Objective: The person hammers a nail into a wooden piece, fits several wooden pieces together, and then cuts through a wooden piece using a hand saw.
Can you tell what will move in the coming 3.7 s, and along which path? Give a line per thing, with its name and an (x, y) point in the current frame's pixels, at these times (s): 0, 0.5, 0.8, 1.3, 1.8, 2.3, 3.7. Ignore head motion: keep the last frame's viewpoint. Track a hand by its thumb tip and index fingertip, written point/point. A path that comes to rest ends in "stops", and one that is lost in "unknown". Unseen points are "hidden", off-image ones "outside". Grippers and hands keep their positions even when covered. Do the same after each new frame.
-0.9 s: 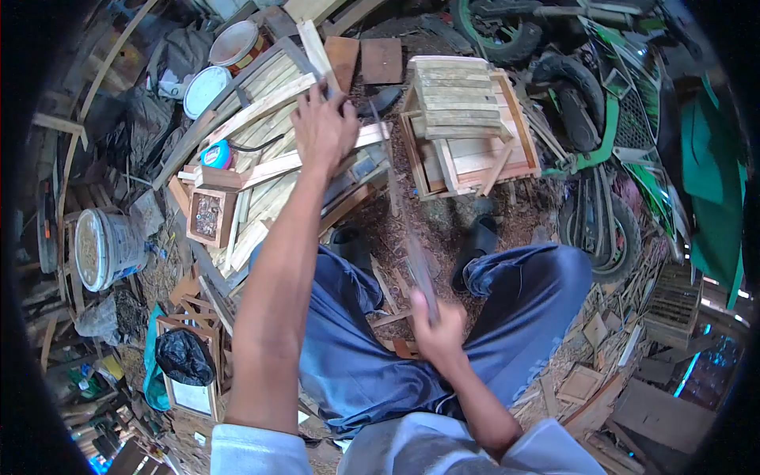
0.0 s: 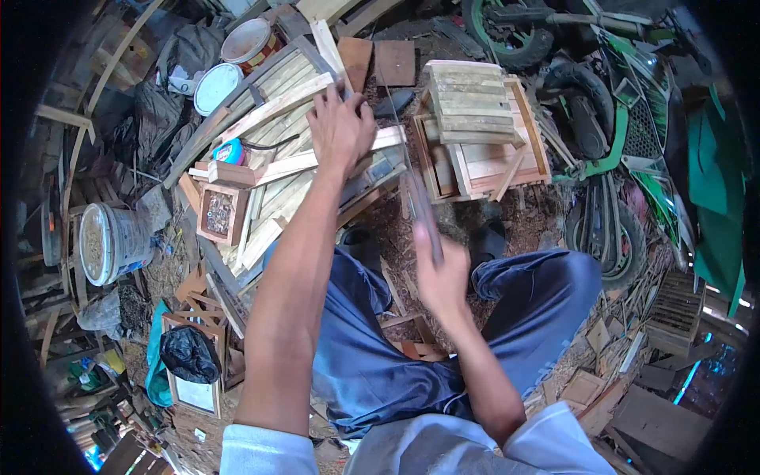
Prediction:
hand saw with brown wooden handle: (413, 180) (420, 209) (397, 130) (398, 132) (412, 169) (428, 189) (434, 213)
right hand: (418, 228)/(424, 259) (422, 259)/(421, 276) (396, 165)/(401, 200) (402, 177)/(410, 211) (417, 216)/(425, 251) (448, 236)/(448, 272) (443, 276)/(448, 287)

